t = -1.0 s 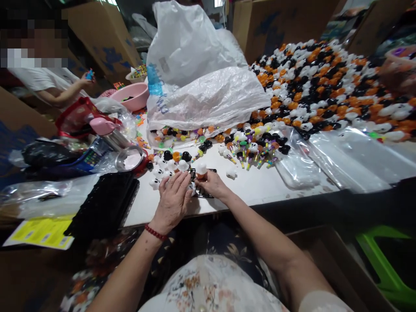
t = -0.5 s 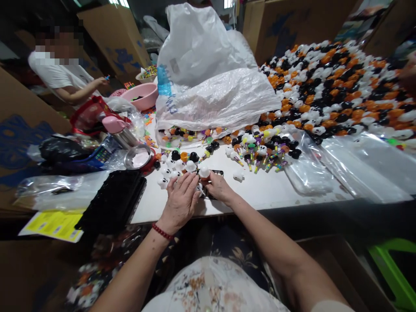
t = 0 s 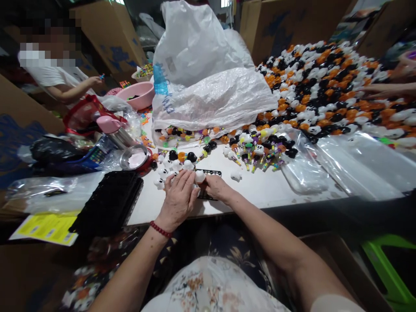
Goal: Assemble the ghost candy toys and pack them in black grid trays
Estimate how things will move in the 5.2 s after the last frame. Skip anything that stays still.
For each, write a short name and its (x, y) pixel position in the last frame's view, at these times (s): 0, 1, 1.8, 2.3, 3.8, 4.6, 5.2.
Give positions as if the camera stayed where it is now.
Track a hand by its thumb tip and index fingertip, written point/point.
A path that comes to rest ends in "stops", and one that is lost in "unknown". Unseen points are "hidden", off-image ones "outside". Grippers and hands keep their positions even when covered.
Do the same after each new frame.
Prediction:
white ghost toy with yellow collar: (229, 153) (228, 147) (207, 165) (212, 171) hidden hidden hidden
black ghost toy with orange collar: hidden hidden hidden (226, 139) hidden (212, 165) (200, 170)
right hand: (200, 185)/(198, 182) (228, 157)/(227, 155) (208, 171)/(209, 176) (212, 167)/(214, 167) unknown

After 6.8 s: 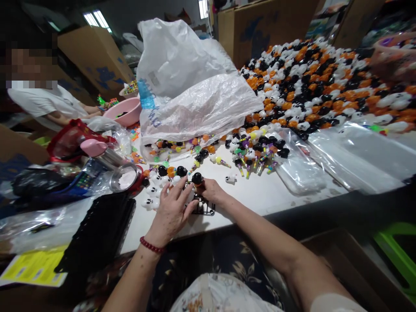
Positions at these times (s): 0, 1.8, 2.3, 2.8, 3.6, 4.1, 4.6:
black ghost toy with orange collar: (198, 181) (189, 187) (189, 188) (189, 188) hidden hidden hidden
white ghost toy with yellow collar: (217, 160) (217, 160) (216, 161) (208, 166) (191, 169) hidden hidden
white ghost toy with black collar: hidden hidden hidden hidden hidden (241, 160) (228, 170)
left hand: (194, 201)/(195, 185) (196, 200)/(193, 180) (195, 202)/(193, 182) (193, 196)/(193, 178) (194, 188)/(195, 173) (194, 187)/(194, 176) (190, 187)/(192, 177)
right hand: (197, 190)/(195, 188) (196, 192)/(194, 190) (221, 163)/(224, 162) (214, 165)/(214, 164) (191, 172)/(191, 179) (238, 167)/(245, 166) (223, 177)/(225, 177)

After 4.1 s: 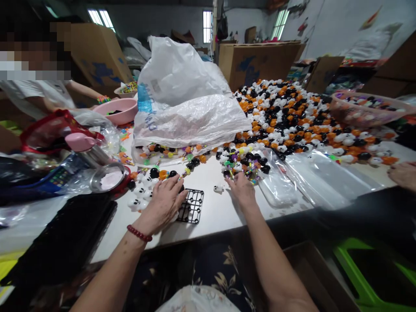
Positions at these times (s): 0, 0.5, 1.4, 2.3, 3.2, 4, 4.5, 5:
black grid tray: (176, 205) (176, 205) (176, 205) (176, 205) (176, 205) (176, 205) (176, 205) (171, 212)
white ghost toy with black collar: (229, 172) (218, 179) (188, 181) (185, 185) (184, 189) (173, 204) (173, 203) (168, 206)
left hand: (184, 194)/(185, 183) (181, 192)/(184, 183) (180, 191)/(184, 181) (184, 183)/(188, 176) (180, 182)/(186, 175) (164, 208)/(169, 200) (165, 210)/(169, 196) (168, 229)/(138, 215)
right hand: (226, 179)/(232, 178) (213, 186)/(214, 186) (188, 190)/(186, 189) (186, 191)/(183, 191) (185, 194)/(180, 190) (177, 199)/(169, 197) (177, 199)/(169, 193) (166, 186)/(168, 174)

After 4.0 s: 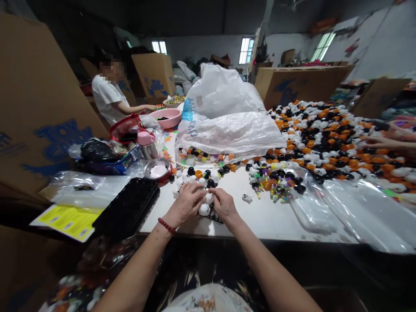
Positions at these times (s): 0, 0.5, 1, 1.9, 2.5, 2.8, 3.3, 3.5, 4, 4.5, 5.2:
white ghost toy with dark collar: hidden hidden hidden hidden hidden hidden hidden (265, 186) (232, 196) (220, 207) (214, 202)
left hand: (204, 198)/(208, 193) (207, 200)/(210, 189) (204, 218)/(187, 198) (191, 216)/(175, 194) (190, 216)/(183, 203) (183, 212)/(185, 206) (182, 209)/(183, 209) (177, 210)/(177, 210) (176, 213)/(177, 211) (170, 215)/(168, 205) (209, 213)/(217, 196)
right hand: (214, 194)/(207, 191) (215, 195)/(208, 188) (208, 181)/(207, 173) (209, 213)/(218, 194) (195, 181)/(190, 176) (209, 177)/(206, 169) (258, 190)/(258, 192) (259, 192)/(257, 192) (224, 206)/(225, 206) (211, 213)/(211, 212) (214, 212)/(211, 210)

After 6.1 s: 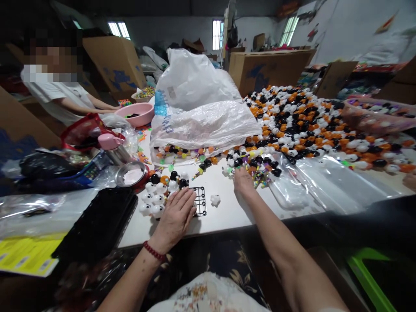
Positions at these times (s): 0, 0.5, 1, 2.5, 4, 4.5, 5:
white ghost toy with green collar: (228, 172) (199, 194) (198, 196) (196, 193) hidden hidden hidden
black ghost toy with yellow collar: (202, 168) (202, 168) (202, 168) (202, 168) (202, 176) (195, 185) (197, 187)
left hand: (194, 208)/(200, 194) (192, 208)/(197, 192) (193, 207)/(196, 190) (190, 202)/(194, 188) (197, 202)/(200, 191) (196, 202)/(199, 191) (201, 194)/(203, 182)
right hand: (237, 175)/(233, 175) (196, 204)/(195, 202) (198, 202)/(195, 202) (196, 201)/(195, 202) (198, 187)/(198, 184) (199, 193)/(194, 189) (195, 195)/(193, 195)

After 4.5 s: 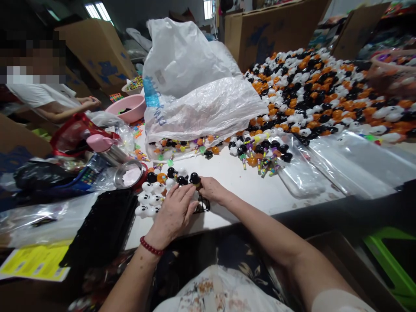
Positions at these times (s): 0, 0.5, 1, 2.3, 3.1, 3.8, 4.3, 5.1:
black ghost toy with orange collar: hidden hidden hidden (229, 166) (210, 192) (211, 181) (196, 172) (192, 184)
left hand: (195, 202)/(198, 189) (200, 193)/(201, 178) (199, 189)/(198, 183) (200, 195)/(200, 181) (197, 194)/(199, 179) (195, 191)/(198, 176) (194, 190)/(197, 175) (230, 227)/(232, 211)
right hand: (199, 189)/(194, 185) (196, 192)/(194, 192) (196, 192)/(194, 190) (219, 181)/(222, 179) (205, 203)/(205, 201) (204, 188)/(204, 188) (196, 180)/(194, 179) (242, 163)/(244, 160)

